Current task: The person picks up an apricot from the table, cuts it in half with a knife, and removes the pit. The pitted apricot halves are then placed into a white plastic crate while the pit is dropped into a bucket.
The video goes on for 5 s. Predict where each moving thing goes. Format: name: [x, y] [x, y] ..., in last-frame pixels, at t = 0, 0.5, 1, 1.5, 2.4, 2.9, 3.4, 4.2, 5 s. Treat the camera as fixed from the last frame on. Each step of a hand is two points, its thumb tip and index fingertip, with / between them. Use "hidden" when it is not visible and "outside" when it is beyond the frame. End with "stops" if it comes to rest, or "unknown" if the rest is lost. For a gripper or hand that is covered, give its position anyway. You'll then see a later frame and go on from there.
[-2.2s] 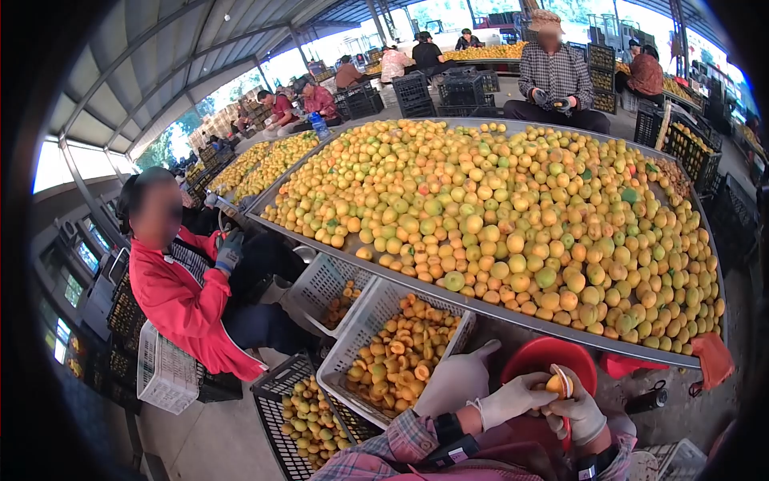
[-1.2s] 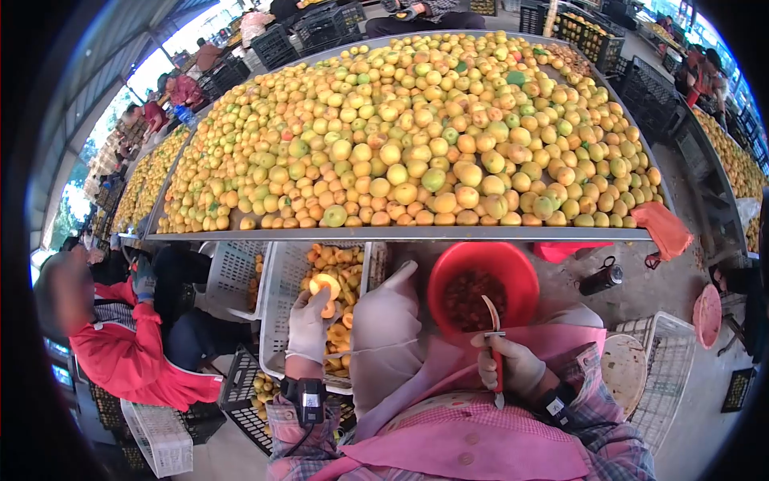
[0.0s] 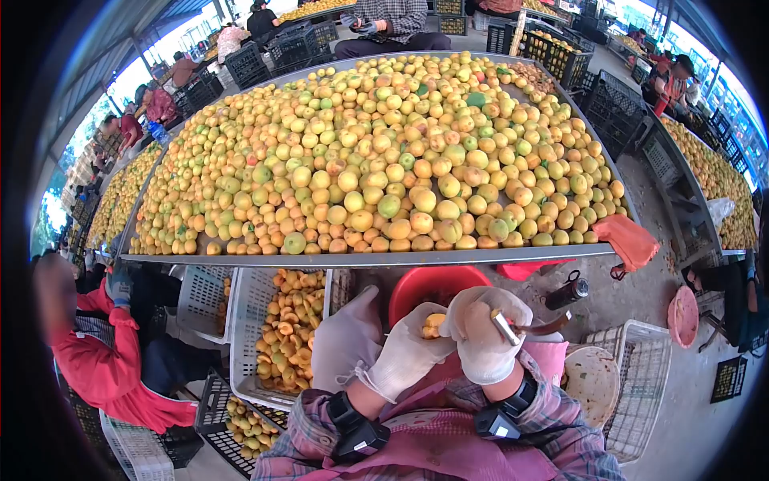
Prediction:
red-handled curved knife: [511, 329] [505, 298] [485, 291] [532, 275] [456, 310] [506, 264] [525, 249] [518, 254] [533, 234]
cut orange apricot: [434, 325] [433, 330] [439, 348] [441, 331] [341, 308] hidden hidden hidden hidden
left hand: [458, 337]/[450, 320] [460, 346]/[449, 325] [460, 365]/[458, 351] [457, 343]/[454, 325] [346, 304]/[348, 297] [349, 256]/[350, 249] [404, 180]/[388, 159] [413, 185]/[404, 168] [426, 174]/[426, 160]
right hand: [458, 312]/[466, 317] [453, 312]/[470, 316] [441, 305]/[457, 315] [514, 261]/[510, 295] [438, 312]/[435, 314] [496, 264]/[486, 266] [524, 248]/[510, 252] [513, 252]/[501, 257] [527, 233]/[512, 242]

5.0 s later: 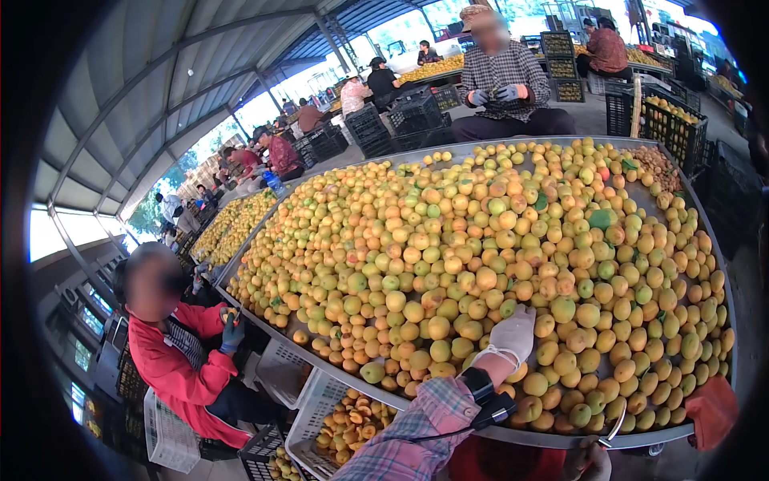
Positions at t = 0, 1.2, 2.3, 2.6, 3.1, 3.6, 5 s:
red-handled curved knife: [604, 441] outside hidden hidden hidden hidden hidden
left hand: [525, 331]/[530, 312] outside unknown
right hand: [598, 441]/[580, 444] outside unknown

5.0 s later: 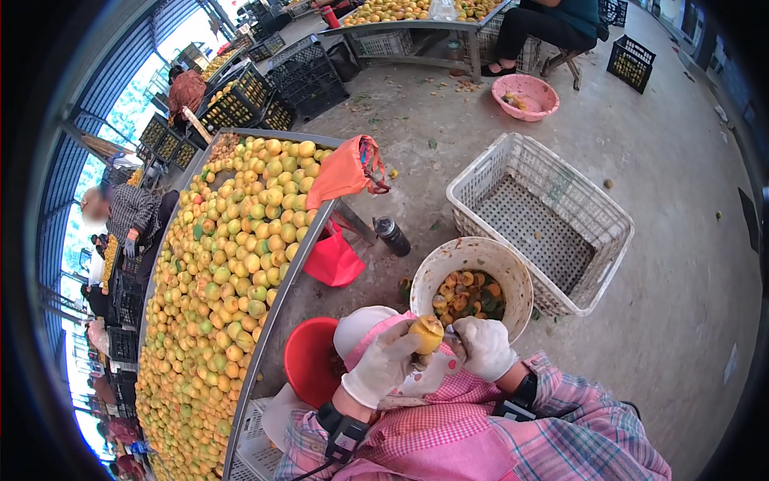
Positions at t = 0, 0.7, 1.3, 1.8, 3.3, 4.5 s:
red-handled curved knife: [454, 335] [471, 312] [368, 309] [362, 341] [404, 329] [276, 353]
blemished yellow-orange apricot: [425, 334] [405, 329] [288, 335] [307, 343] [365, 294] [247, 346]
left hand: [413, 338]/[429, 325] [394, 342]/[407, 313] [264, 344]/[294, 320] [276, 348]/[318, 325] [384, 310]/[355, 278] [259, 358]/[246, 333]
right hand: [448, 344]/[456, 333] [461, 319]/[472, 315] [359, 323]/[366, 317] [358, 359]/[366, 350] [418, 316]/[413, 347] [280, 368]/[254, 335]

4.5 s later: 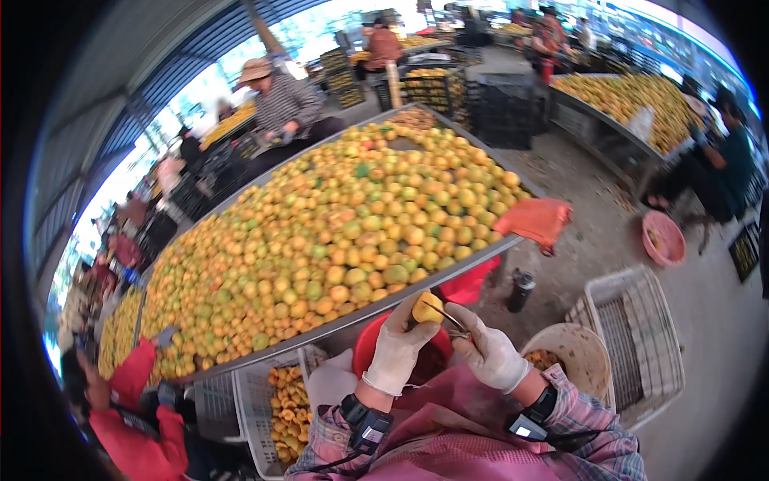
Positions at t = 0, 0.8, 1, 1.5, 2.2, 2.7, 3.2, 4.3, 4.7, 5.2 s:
red-handled curved knife: [465, 332] [320, 343] [311, 345] [305, 358] [320, 355] [318, 362] [321, 366] [326, 362] [326, 371] [334, 378]
blemished yellow-orange apricot: [427, 309] [300, 338] [294, 343] [294, 356] [308, 358] [306, 364] [296, 370] [304, 367] [305, 370] [317, 374]
left hand: [437, 326]/[428, 296] [298, 346]/[304, 328] [287, 345]/[304, 337] [291, 353]/[301, 346] [307, 356]/[316, 350] [302, 363]/[313, 354] [296, 372]/[299, 356] [297, 363]/[313, 359] [309, 367]/[317, 365] [322, 372]/[332, 375]
right hand: [456, 346]/[455, 306] [322, 357]/[311, 324] [316, 358]/[303, 326] [309, 370]/[294, 340] [324, 371]/[317, 345] [322, 377]/[313, 351] [321, 380]/[312, 356] [328, 375]/[321, 351] [324, 384]/[317, 359] [329, 393]/[315, 367]

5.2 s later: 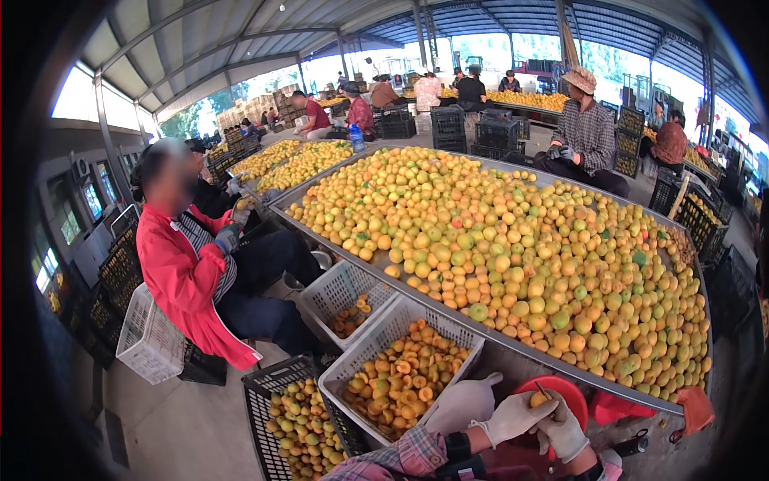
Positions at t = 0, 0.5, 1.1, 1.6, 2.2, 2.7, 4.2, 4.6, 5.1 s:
red-handled curved knife: [554, 415] [552, 418] [558, 417] [573, 420] [539, 413] [559, 416] [635, 402] [608, 405] [601, 400]
blemished yellow-orange apricot: [541, 399] [540, 403] [545, 400] [553, 402] [520, 391] [376, 387] [570, 404] [560, 404] [559, 409]
left hand: [554, 404]/[543, 407] [551, 407]/[543, 412] [550, 412]/[547, 410] [539, 403]/[557, 394] [511, 393]/[528, 386] [380, 386]/[384, 384] [575, 412]/[583, 395] [563, 412]/[572, 398] [559, 417]/[571, 397]
right hand: [539, 422]/[543, 393] [539, 425]/[542, 397] [552, 416]/[550, 393] [570, 415]/[562, 397] [534, 407]/[529, 383] [580, 384]/[570, 379] [613, 382]/[615, 378] [591, 384]/[584, 386] [582, 387]/[578, 389]

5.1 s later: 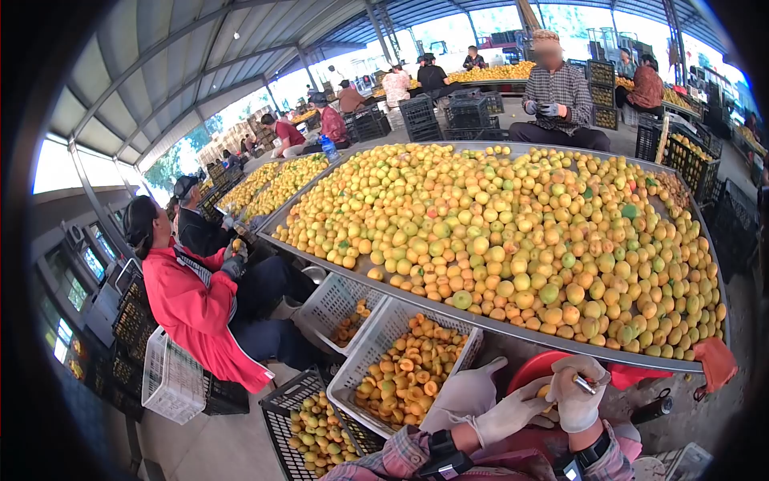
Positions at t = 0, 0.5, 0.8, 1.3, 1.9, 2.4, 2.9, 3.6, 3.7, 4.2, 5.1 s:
red-handled curved knife: [585, 384] [626, 365] [613, 382] [591, 369] [613, 353] [629, 352] [637, 365] [636, 358] [639, 358] [660, 365] [625, 347]
blemished yellow-orange apricot: [547, 393] [551, 391] [554, 389] [542, 400] [555, 399] [572, 378] [538, 343] hidden hidden hidden hidden
round pale yellow apricot: [517, 266] [517, 266] [517, 266] [517, 266] [517, 266] [517, 266] [517, 266] [517, 266] [517, 266] [519, 264] [537, 292]
left hand: [547, 403]/[559, 379] [551, 390]/[560, 381] [550, 384]/[560, 376] [545, 384]/[551, 378] [559, 403]/[564, 395] [576, 374]/[583, 370] [544, 346]/[544, 338] [471, 323]/[469, 318] [505, 307]/[501, 301] [523, 269]/[512, 253] [544, 297]/[538, 275]
right hand: [562, 371]/[556, 373] [607, 349]/[600, 346] [596, 357]/[588, 356] [567, 355]/[561, 355] [604, 342]/[588, 348] [625, 338]/[610, 345] [632, 353]/[619, 358] [632, 346]/[622, 352] [634, 348]/[625, 355] [665, 353]/[656, 355] [624, 339]/[613, 340]

